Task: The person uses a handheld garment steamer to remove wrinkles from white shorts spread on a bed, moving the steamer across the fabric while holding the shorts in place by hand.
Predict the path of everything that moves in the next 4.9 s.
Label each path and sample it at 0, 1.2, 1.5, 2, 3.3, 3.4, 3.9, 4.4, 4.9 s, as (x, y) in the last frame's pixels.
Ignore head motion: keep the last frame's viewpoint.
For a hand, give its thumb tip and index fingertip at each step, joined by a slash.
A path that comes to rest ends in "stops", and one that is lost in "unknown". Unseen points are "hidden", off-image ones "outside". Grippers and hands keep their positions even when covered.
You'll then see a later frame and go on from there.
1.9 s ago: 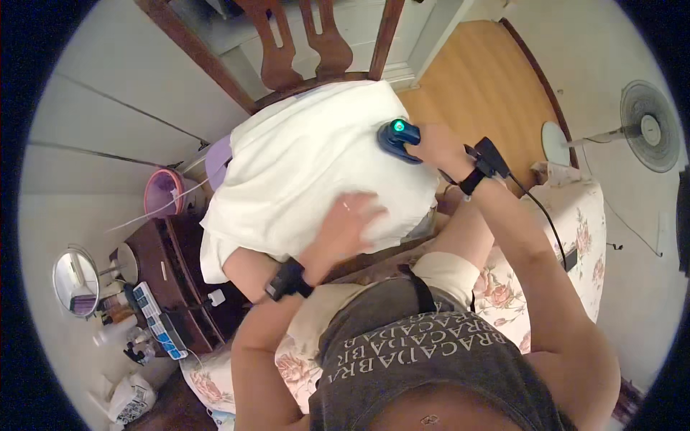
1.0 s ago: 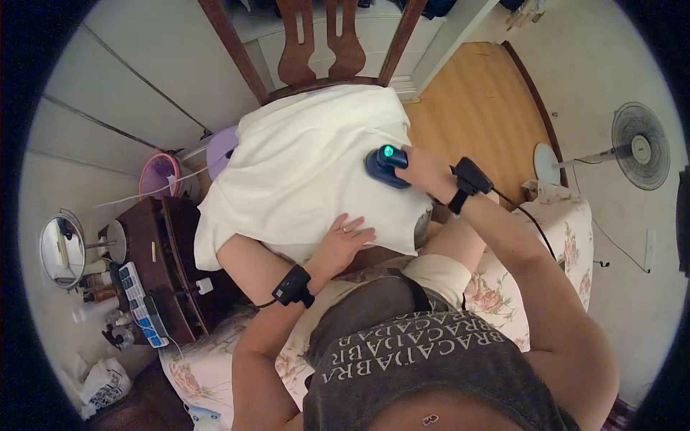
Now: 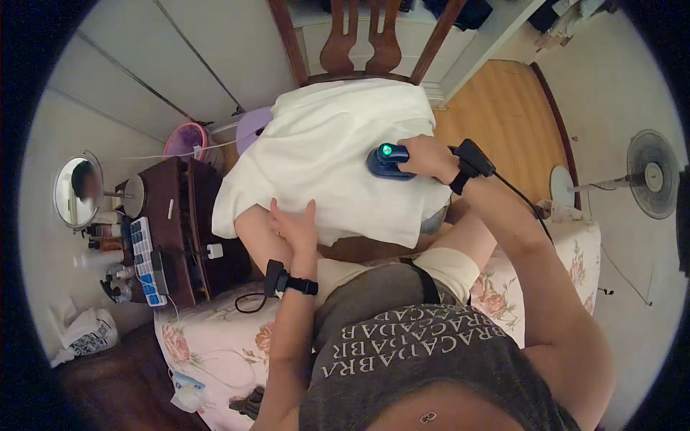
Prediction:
dark blue handheld garment steamer: (392, 158) (358, 208) (378, 198) (450, 138) (397, 135) (393, 140) (342, 170) (334, 155) (381, 163)
white shorts: (332, 164) (332, 164) (332, 164) (332, 164) (305, 186) (309, 189) (299, 184) (299, 185) (300, 179)
left hand: (311, 205)/(271, 201) (287, 220)/(266, 207) (289, 218)/(267, 203) (298, 212)/(281, 207) (231, 197)/(215, 209) (265, 192)/(240, 182) (376, 256)/(384, 248) (393, 265)/(399, 257) (381, 224)/(387, 209)
right hand: (403, 169)/(402, 155) (372, 214)/(372, 201) (387, 207)/(386, 191) (450, 148)/(453, 140) (393, 142)/(399, 131) (393, 142)/(400, 132) (354, 178)/(353, 167) (346, 161)/(346, 147) (394, 170)/(394, 156)

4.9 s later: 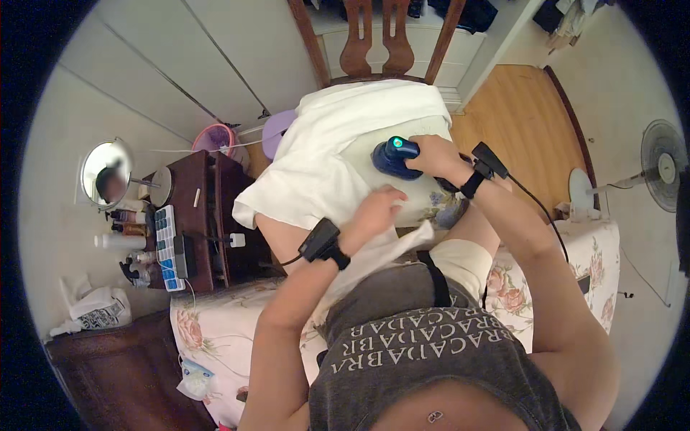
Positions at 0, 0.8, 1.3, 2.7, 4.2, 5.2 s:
dark blue handheld garment steamer: (400, 155) (393, 178) (385, 193) (347, 162) (431, 134) (432, 137)
white shorts: (323, 172) (336, 179) (333, 174) (335, 178) (310, 160) (202, 146)
left hand: (400, 214)/(406, 200) (339, 160)/(333, 145) (343, 153)/(342, 150) (335, 150)/(333, 142) (200, 168)/(210, 159) (38, 249)/(37, 212)
right hand: (411, 161)/(412, 149) (389, 187)/(408, 176) (379, 201)/(403, 200) (349, 175)/(370, 170) (421, 151)/(432, 142) outside

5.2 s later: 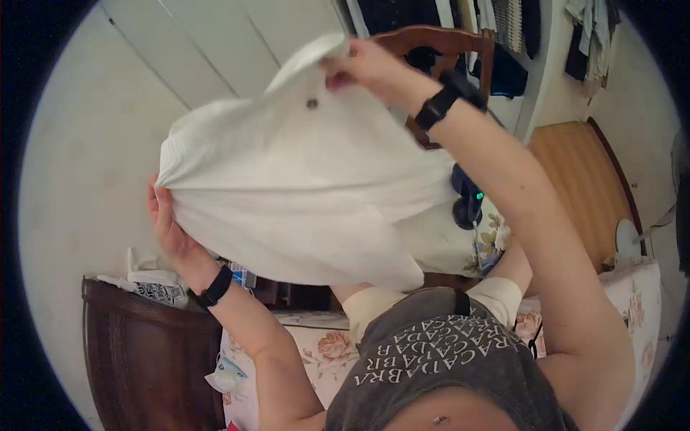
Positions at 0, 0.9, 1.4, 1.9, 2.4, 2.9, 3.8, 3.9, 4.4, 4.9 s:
white shorts: (302, 178) (356, 73) outside outside outside outside outside outside outside outside
left hand: (155, 196)/(161, 175) (247, 131)/(243, 110) unknown
right hand: (309, 71)/(309, 72) outside unknown

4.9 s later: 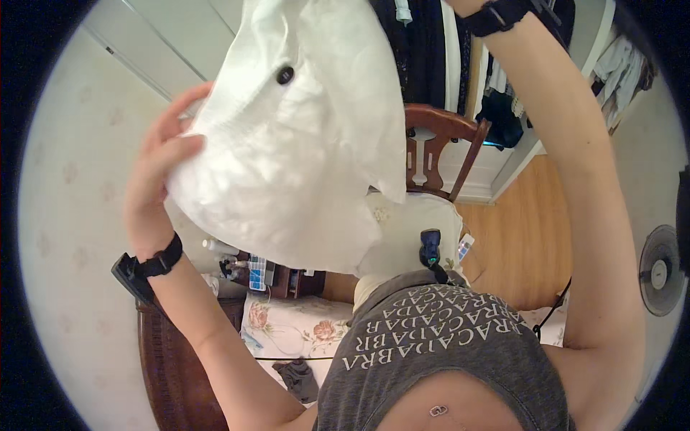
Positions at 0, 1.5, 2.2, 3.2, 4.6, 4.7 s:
white shorts: (302, 145) (264, 179) (327, 136) (422, 119) (440, 177) (420, 199)
left hand: (203, 138)/(217, 93) (161, 106)/(188, 102) (200, 87)/(190, 78) (452, 16)/(443, 12) (386, 133)/(383, 112) (355, 169)/(353, 153)
right hand: outside (328, 161)/(330, 154) (407, 105)/(401, 106) (411, 201)/(387, 217) (514, 231)/(513, 226) (489, 233)/(490, 229)

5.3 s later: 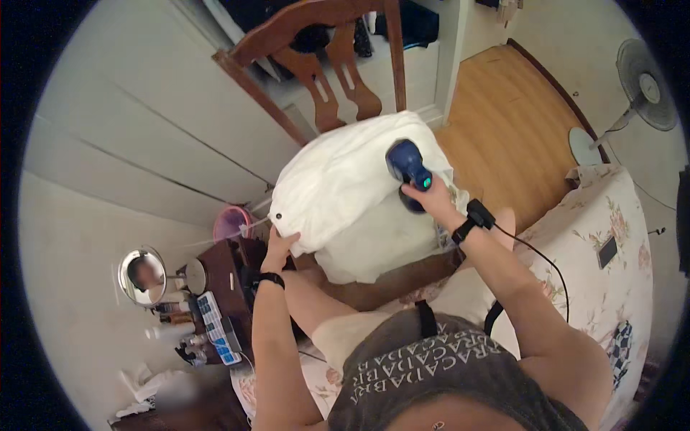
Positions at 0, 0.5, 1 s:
dark blue handheld garment steamer: (411, 173) (574, 75) (589, 158)
white shorts: (345, 178) (345, 214) (353, 220)
left hand: (293, 231)/(281, 220) (279, 279)/(258, 255) (271, 308)/(263, 294)
right hand: (405, 191)/(412, 180) (571, 79)/(577, 80) (589, 149)/(594, 148)

